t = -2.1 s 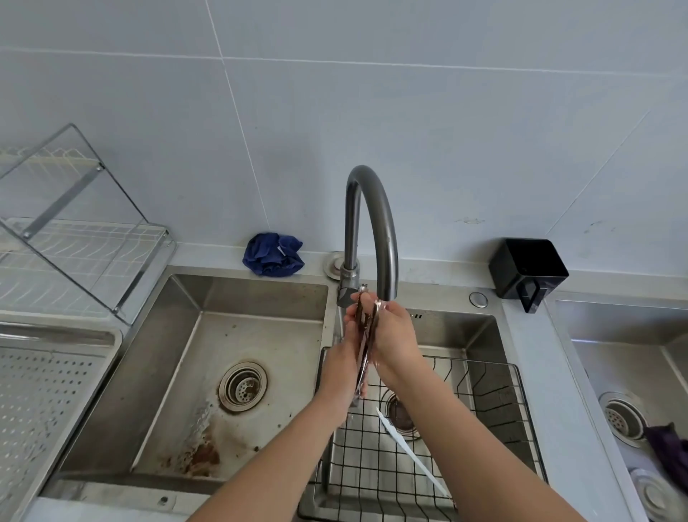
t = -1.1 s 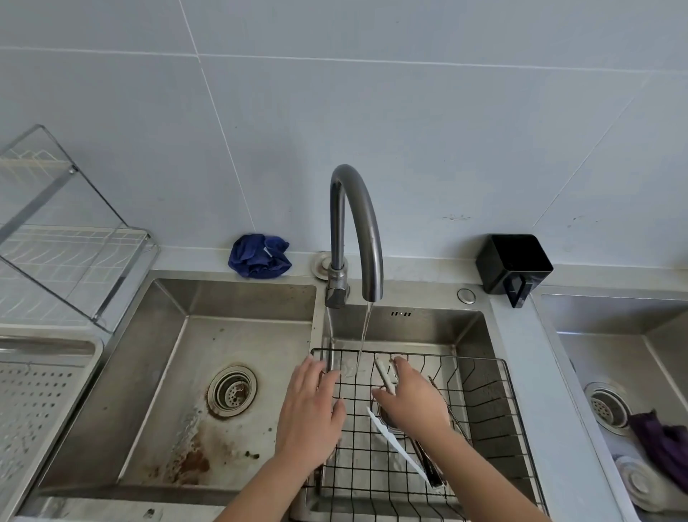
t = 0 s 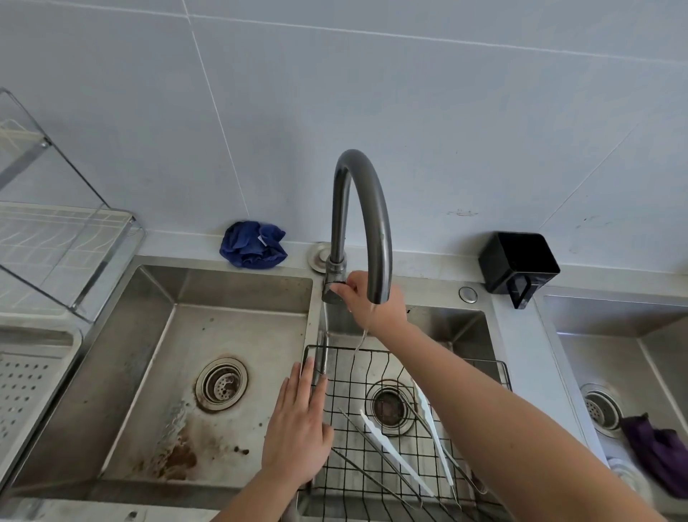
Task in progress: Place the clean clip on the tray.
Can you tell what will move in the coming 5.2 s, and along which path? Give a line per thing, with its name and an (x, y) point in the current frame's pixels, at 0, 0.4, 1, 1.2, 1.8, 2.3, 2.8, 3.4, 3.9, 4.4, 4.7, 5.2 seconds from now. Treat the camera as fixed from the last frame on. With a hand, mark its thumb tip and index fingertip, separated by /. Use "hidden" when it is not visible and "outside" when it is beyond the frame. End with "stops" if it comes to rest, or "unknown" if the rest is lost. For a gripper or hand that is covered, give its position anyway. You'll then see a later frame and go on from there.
steel tongs: (374, 469) (374, 469) (374, 469) (374, 469) (374, 454) (378, 435) (348, 390) (49, 484) outside outside outside outside
white-tipped tongs: (416, 446) (416, 446) (416, 446) (422, 454) (414, 430) (434, 414) (412, 380) (121, 445) outside outside outside outside
left hand: (321, 427)/(319, 380) (325, 424)/(320, 377) (357, 453)/(355, 445) (340, 458)/(352, 452) (326, 490)/(343, 476) (354, 447)/(357, 445) (327, 414)/(331, 404) outside outside outside outside outside
right hand: (331, 283)/(349, 301) (336, 280)/(350, 294) (406, 402)/(407, 406) (405, 446)/(418, 432) (412, 453)/(411, 436) (434, 438)/(435, 430) (422, 407)/(423, 392) (143, 477)/(148, 451) outside outside outside outside

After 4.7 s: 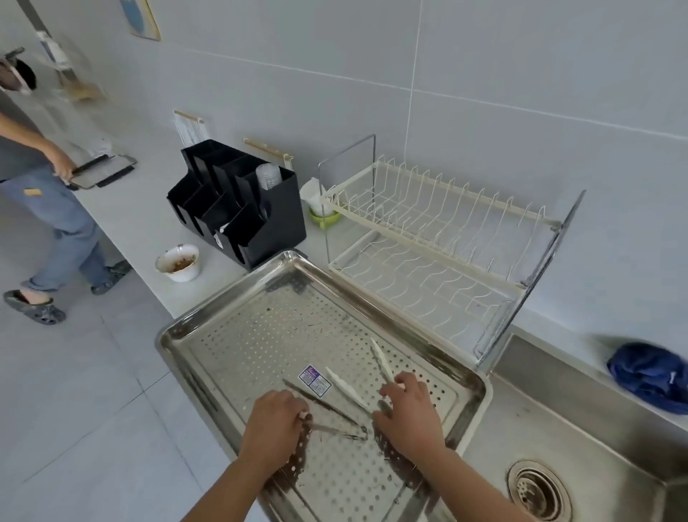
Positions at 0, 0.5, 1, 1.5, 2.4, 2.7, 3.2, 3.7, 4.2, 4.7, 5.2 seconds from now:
steel tongs: (327, 417) (334, 416) (316, 403) stops
thin steel tongs: outside outside outside outside outside outside outside outside outside (460, 518) (342, 407)
left hand: (294, 416)/(307, 412) (307, 396)/(312, 364) (396, 435)/(402, 380) outside outside outside outside outside outside outside/(338, 469) (278, 432)/(257, 387)
right hand: (374, 408)/(379, 389) (373, 403)/(381, 374) (456, 467)/(481, 432) outside outside outside outside outside outside outside/(479, 498) (339, 437)/(354, 400)

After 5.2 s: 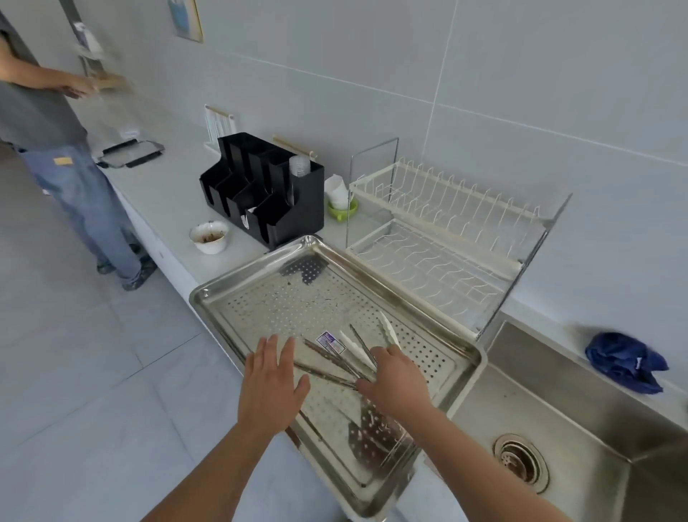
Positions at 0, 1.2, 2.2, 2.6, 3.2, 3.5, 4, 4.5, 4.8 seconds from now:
steel tongs: (329, 368) (317, 366) (337, 362) (315, 351) (306, 341) stops
thin steel tongs: (360, 357) (308, 318) (289, 319) stops
left hand: (306, 371)/(288, 334) (258, 298)/(261, 280) (284, 315)/(289, 303) (288, 324)/(287, 295) (288, 320)/(290, 299) stops
right hand: (358, 378)/(370, 353) (332, 332)/(334, 328) (321, 370)/(345, 365) (299, 348)/(336, 344) (294, 337)/(333, 336) stops

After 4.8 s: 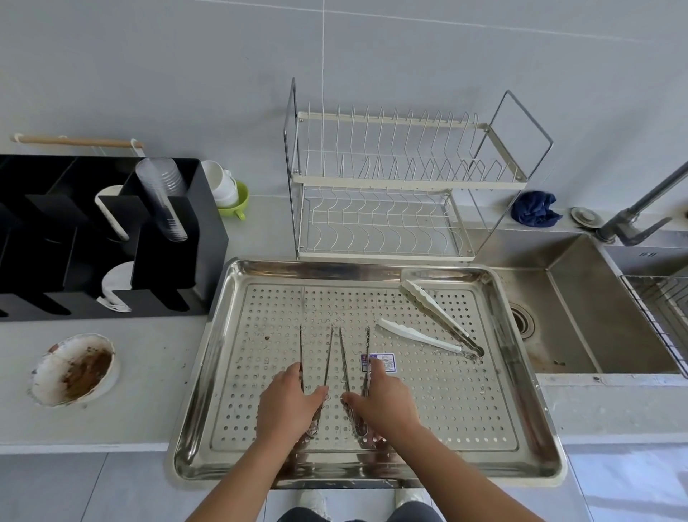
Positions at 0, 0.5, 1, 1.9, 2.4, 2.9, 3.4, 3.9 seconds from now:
white-tipped tongs: (433, 329) (428, 325) (426, 334) (412, 377) stops
left hand: (327, 381)/(295, 357) (288, 386)/(281, 368) (293, 386)/(284, 372) stops
right hand: (344, 391)/(373, 359) (421, 345)/(436, 324) (426, 361)/(450, 334) (393, 396)/(442, 365) (393, 396)/(441, 364) (392, 396)/(441, 365) (391, 395)/(440, 363) (403, 386)/(452, 366)

